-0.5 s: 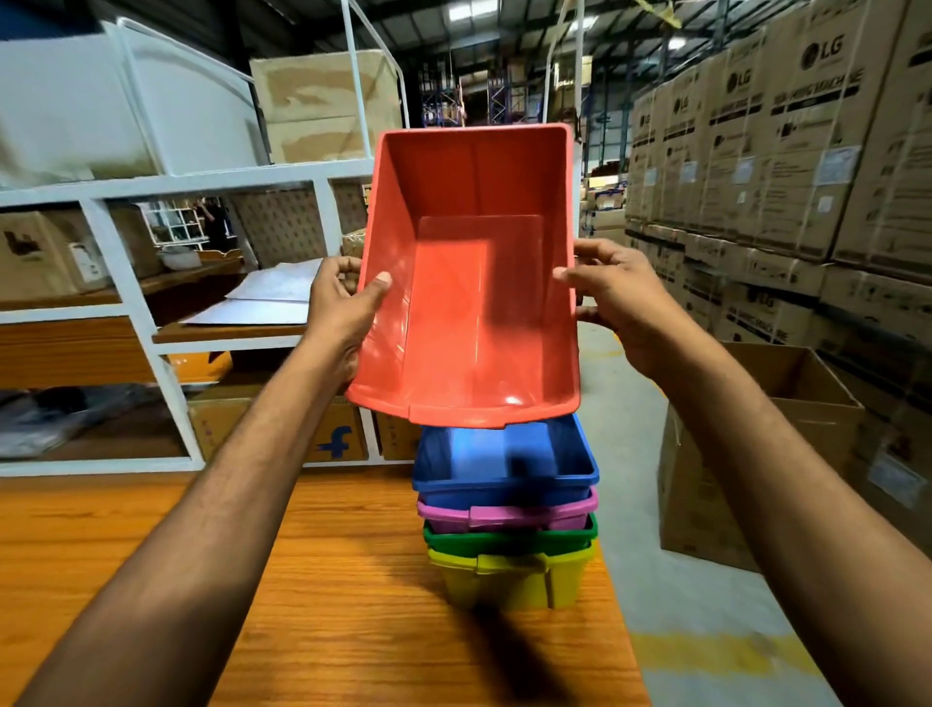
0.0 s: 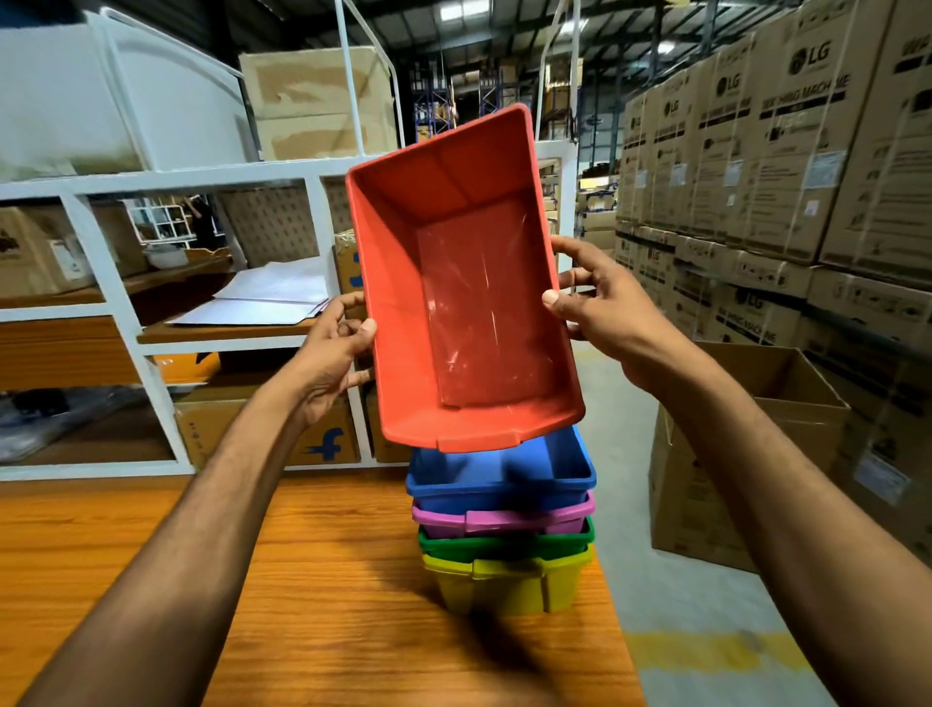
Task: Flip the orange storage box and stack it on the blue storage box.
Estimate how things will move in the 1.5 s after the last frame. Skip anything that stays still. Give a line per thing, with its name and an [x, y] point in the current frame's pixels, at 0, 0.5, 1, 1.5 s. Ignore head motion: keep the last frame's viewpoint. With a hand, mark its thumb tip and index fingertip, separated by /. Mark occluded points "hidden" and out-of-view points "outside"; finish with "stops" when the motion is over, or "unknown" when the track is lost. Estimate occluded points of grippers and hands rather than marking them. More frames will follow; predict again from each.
orange plastic storage box: [466, 284] [490, 361] [495, 393] [497, 411]
left hand: [376, 322]/[379, 297] [397, 311]/[403, 315] [417, 361]/[421, 363] [420, 391]/[426, 394]
right hand: [551, 296]/[541, 242] [561, 307]/[552, 303] [560, 360]/[560, 356] [561, 389]/[555, 386]

